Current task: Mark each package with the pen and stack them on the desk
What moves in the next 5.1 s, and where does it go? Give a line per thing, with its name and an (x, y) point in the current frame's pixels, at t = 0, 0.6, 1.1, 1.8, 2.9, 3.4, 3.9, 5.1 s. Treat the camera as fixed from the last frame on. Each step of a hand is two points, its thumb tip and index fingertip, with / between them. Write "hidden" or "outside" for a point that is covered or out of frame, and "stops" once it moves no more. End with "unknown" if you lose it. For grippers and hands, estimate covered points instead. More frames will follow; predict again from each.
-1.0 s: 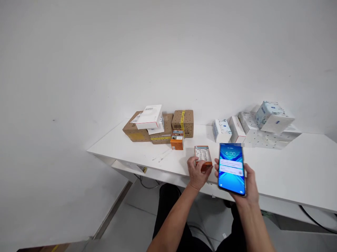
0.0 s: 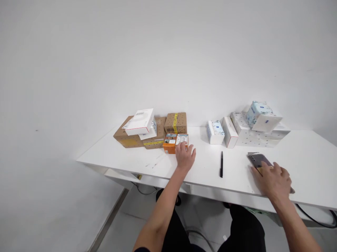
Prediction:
smartphone: (263, 167) (269, 174) stops
white and blue tissue pack: (215, 132) (215, 128) (199, 163) (195, 166) (198, 164) stops
black pen: (221, 165) (221, 165) (221, 165) (221, 165) (222, 163) (228, 164) hidden (213, 149)
left hand: (195, 149)/(194, 145) (220, 137)/(217, 130) (187, 166)/(187, 159) (189, 181)/(178, 161) (197, 173)/(191, 155) (201, 170)/(198, 160) (202, 169)/(195, 158) (194, 163)/(193, 159)
right hand: (251, 167)/(257, 164) (240, 164)/(238, 165) (243, 166)/(241, 166) (208, 170)/(214, 156) (219, 162)/(225, 156) (228, 165)/(224, 162) unknown

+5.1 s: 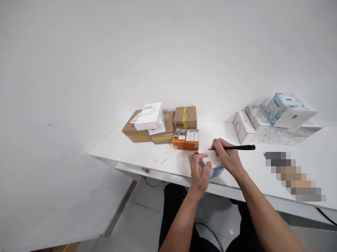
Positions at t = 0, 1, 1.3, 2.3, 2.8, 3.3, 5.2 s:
smartphone: (289, 175) (289, 175) (289, 175) (289, 175) (286, 168) (281, 181) (236, 177)
white and blue tissue pack: (212, 164) (212, 164) (212, 164) (213, 162) (214, 162) (213, 162) (210, 172)
black pen: (233, 148) (229, 147) (233, 147) (235, 162) stops
right hand: (214, 140)/(213, 150) (210, 140)/(213, 151) (215, 139)/(214, 150) (244, 158)/(241, 149) (271, 164)/(281, 161) (272, 175)/(277, 170) (246, 166)/(223, 158)

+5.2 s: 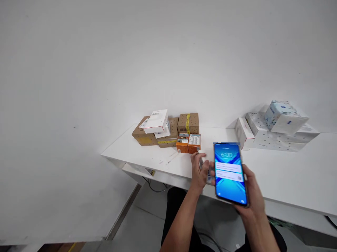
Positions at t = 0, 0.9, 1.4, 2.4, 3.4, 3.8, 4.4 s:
smartphone: (230, 174) (285, 176) stops
white and blue tissue pack: (210, 172) (210, 162) (189, 134) stops
black pen: (231, 162) (231, 162) (231, 162) (231, 162) (231, 162) (232, 161) (246, 163)
flat white power bank box: (244, 133) (244, 133) (244, 133) hidden (214, 159) (209, 157) (211, 157)
left hand: (206, 160)/(205, 156) (213, 171)/(197, 150) (185, 139)/(194, 126) (203, 163)/(206, 161) (205, 166)/(203, 153) (205, 167)/(197, 152) (200, 163)/(196, 154)
right hand: (239, 164)/(220, 158) (262, 167)/(266, 163) (254, 174)/(253, 172) unknown

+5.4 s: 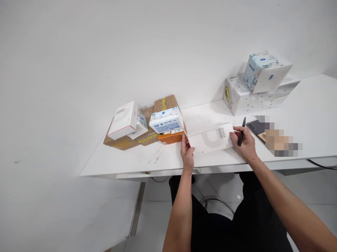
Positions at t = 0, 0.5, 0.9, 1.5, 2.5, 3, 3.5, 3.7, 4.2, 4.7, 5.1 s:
black pen: (242, 132) (243, 133) (242, 133) (238, 132) (243, 134) (245, 134) (237, 138) (221, 134) (211, 133) (210, 132) (229, 132)
right hand: (231, 134)/(234, 129) (237, 132)/(235, 130) (234, 133)/(235, 133) (230, 138)/(232, 131) (236, 137)/(234, 130) (236, 135)/(235, 133) (239, 128)/(235, 126) (221, 128)/(224, 130) (215, 130)/(214, 135) (214, 130)/(214, 135) (233, 126)/(229, 124)

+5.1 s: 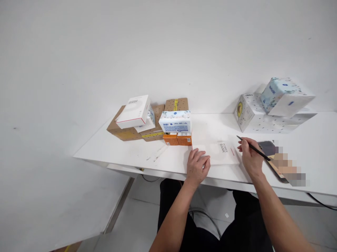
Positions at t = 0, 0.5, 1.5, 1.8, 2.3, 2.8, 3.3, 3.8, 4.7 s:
smartphone: (279, 162) (281, 162) (248, 184) (223, 186) (219, 189) (218, 189) (218, 190) (219, 189) (284, 160)
black pen: (254, 148) (240, 155) stops
flat white power bank box: (215, 153) (218, 153) (216, 154) (218, 149) (216, 150) (216, 150) (216, 150) (216, 150) (212, 146)
right hand: (243, 142)/(239, 139) (252, 152)/(250, 143) (262, 178)/(238, 168) (232, 176)/(212, 173) (227, 179)/(209, 174) (225, 178)/(207, 172) (225, 178)/(208, 174) (225, 178)/(208, 169) (272, 160)/(280, 154)

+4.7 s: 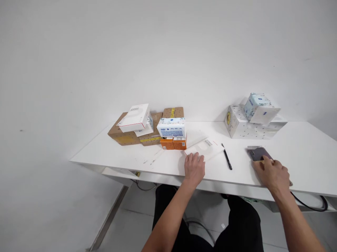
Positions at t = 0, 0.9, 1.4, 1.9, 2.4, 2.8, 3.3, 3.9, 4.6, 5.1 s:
flat white power bank box: (204, 149) (194, 129) stops
light blue floral tissue pack: (261, 109) (258, 107) (221, 148) (205, 156) (203, 154) (203, 153) (201, 151) (201, 153) (203, 152) (200, 153)
left hand: (203, 162)/(204, 157) (206, 147)/(203, 140) (185, 154)/(189, 151) (185, 156)/(190, 156) (180, 159)/(184, 152) (193, 162)/(189, 149) (198, 161)/(191, 148) (198, 165)/(191, 152) (198, 165)/(184, 147) (195, 165)/(177, 146)
right hand: (255, 162)/(263, 157) (247, 112)/(261, 102) (234, 153)/(234, 146) (223, 163)/(222, 155) (218, 162)/(220, 152) (221, 159)/(218, 154) (213, 162)/(210, 158) (209, 167)/(205, 163) (217, 162)/(221, 156) (213, 165)/(219, 152)

